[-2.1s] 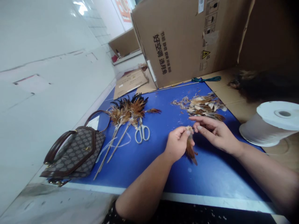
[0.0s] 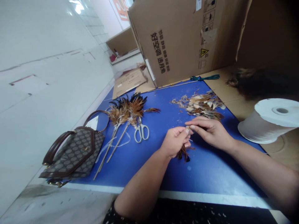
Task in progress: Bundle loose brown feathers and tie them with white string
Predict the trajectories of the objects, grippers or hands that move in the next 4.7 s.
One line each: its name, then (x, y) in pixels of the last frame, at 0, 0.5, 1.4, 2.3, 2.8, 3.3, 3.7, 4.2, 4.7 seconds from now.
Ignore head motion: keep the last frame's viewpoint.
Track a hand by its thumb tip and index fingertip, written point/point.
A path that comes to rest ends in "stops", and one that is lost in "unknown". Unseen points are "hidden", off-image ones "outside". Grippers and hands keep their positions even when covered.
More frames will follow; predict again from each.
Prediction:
bundle of brown feathers: (184, 149) (183, 147) (189, 151) (187, 134) (188, 137) (199, 139) (191, 130) (187, 135) (184, 137)
length of white string: hidden hidden hidden hidden (241, 146) (220, 138) (206, 133) (192, 129) (231, 144)
left hand: (193, 129)/(193, 134) (191, 127)/(189, 135) (198, 138)/(199, 143) (186, 130)/(191, 133) (186, 133)/(191, 130) (197, 142)/(201, 142) (190, 131)/(194, 134) (190, 129)/(191, 135) (184, 125)/(185, 130)
right hand: (191, 127)/(186, 127) (191, 129)/(183, 125) (193, 132)/(196, 136) (193, 129)/(195, 135) (190, 137)/(193, 143) (198, 134)/(205, 139) (194, 129)/(196, 134) (195, 130)/(199, 134) (185, 140)/(186, 145)

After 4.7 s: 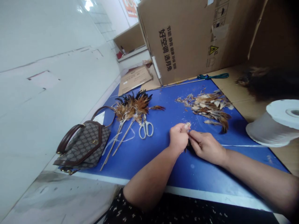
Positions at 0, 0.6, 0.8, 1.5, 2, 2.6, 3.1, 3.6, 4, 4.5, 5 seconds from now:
bundle of brown feathers: (188, 136) (203, 141) (192, 126) (191, 128) (197, 137) (193, 127) (190, 136) (186, 135) (188, 139) (192, 139) (191, 140)
length of white string: (238, 146) (249, 147) (253, 147) (243, 147) (243, 146) (243, 145) (257, 150) (256, 148) (254, 147) stops
left hand: (189, 124)/(190, 129) (198, 139)/(203, 144) (190, 125)/(194, 130) (192, 126)/(194, 130) (196, 137)/(198, 141) (193, 125)/(196, 130) (194, 122)/(195, 127) (190, 121)/(191, 122) (194, 125)/(195, 123) (194, 125)/(196, 122) (195, 127)/(197, 124)
right hand: (190, 139)/(191, 143) (201, 132)/(206, 137) (194, 130)/(199, 136) (192, 137)/(194, 143) (201, 135)/(206, 139) (195, 130)/(201, 138) (196, 129)/(198, 133) (195, 134)/(195, 133) (195, 126)/(196, 131) (196, 123)/(200, 130) (198, 124)/(201, 130)

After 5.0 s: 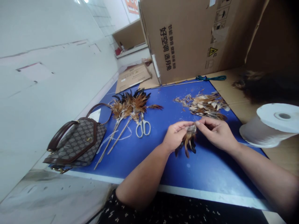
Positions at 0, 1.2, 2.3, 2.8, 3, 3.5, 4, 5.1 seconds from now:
bundle of brown feathers: (188, 139) (188, 132) (191, 138) (193, 137) (193, 137) (194, 141) (196, 142) (201, 150)
length of white string: (248, 145) (245, 143) (245, 144) (245, 144) (245, 144) (246, 144) (246, 145) (198, 133)
left hand: (192, 127)/(194, 124) (193, 125)/(194, 126) (188, 124)/(191, 126) (182, 119)/(186, 120) (190, 127)/(192, 121) (192, 128)/(197, 128) (193, 128)/(196, 127) (197, 134)/(196, 131)
right hand: (195, 124)/(198, 130) (196, 124)/(196, 123) (192, 128)/(194, 129) (195, 126)/(196, 127) (195, 126)/(196, 127) (194, 129)/(195, 132) (193, 131)/(196, 132) (199, 134)/(207, 135)

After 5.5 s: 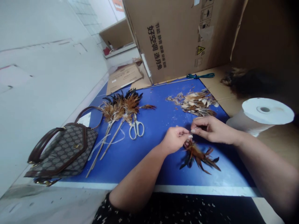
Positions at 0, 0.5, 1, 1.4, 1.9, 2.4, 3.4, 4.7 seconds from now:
bundle of brown feathers: (196, 154) (203, 156) (201, 156) (201, 158) (200, 155) (198, 156) (196, 161) (198, 155)
length of white string: hidden hidden hidden (230, 136) (216, 132) (216, 133) (215, 129) (213, 128)
left hand: (194, 136)/(191, 135) (204, 140)/(200, 142) (202, 140)/(200, 144) (202, 142)/(200, 143) (200, 143)/(197, 139) (199, 143)/(200, 141) (199, 139)/(205, 138) (200, 140)/(201, 142)
right hand: (192, 132)/(196, 135) (195, 132)/(196, 136) (202, 142)/(198, 140) (201, 143)/(200, 144) (203, 143)/(199, 139) (201, 144)/(198, 138) (202, 141)/(201, 140) (205, 142)/(203, 141)

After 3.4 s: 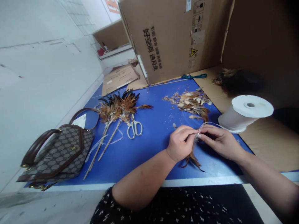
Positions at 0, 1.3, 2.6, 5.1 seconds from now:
bundle of brown feathers: (192, 154) (194, 149) (203, 150) hidden
left hand: (195, 134)/(200, 132) (196, 135)/(197, 137) (200, 133)/(195, 136) unknown

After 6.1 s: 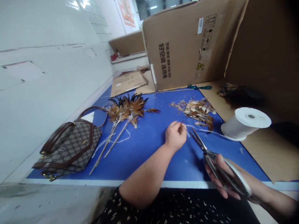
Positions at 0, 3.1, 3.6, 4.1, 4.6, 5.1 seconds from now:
silver scissors: (214, 163) (202, 152) stops
length of white string: (201, 129) (136, 135) stops
pile of loose brown feathers: (198, 111) (198, 111) (198, 111) (198, 111) (199, 107) (190, 111)
small reddish-brown feather tuft: (152, 111) (152, 111) (152, 111) (156, 109) (151, 113) (144, 118)
left hand: (184, 126)/(185, 131) (130, 123)/(132, 123) (137, 114)/(139, 112) (155, 111)/(157, 109) (151, 123)/(151, 123) (181, 136)/(185, 130)

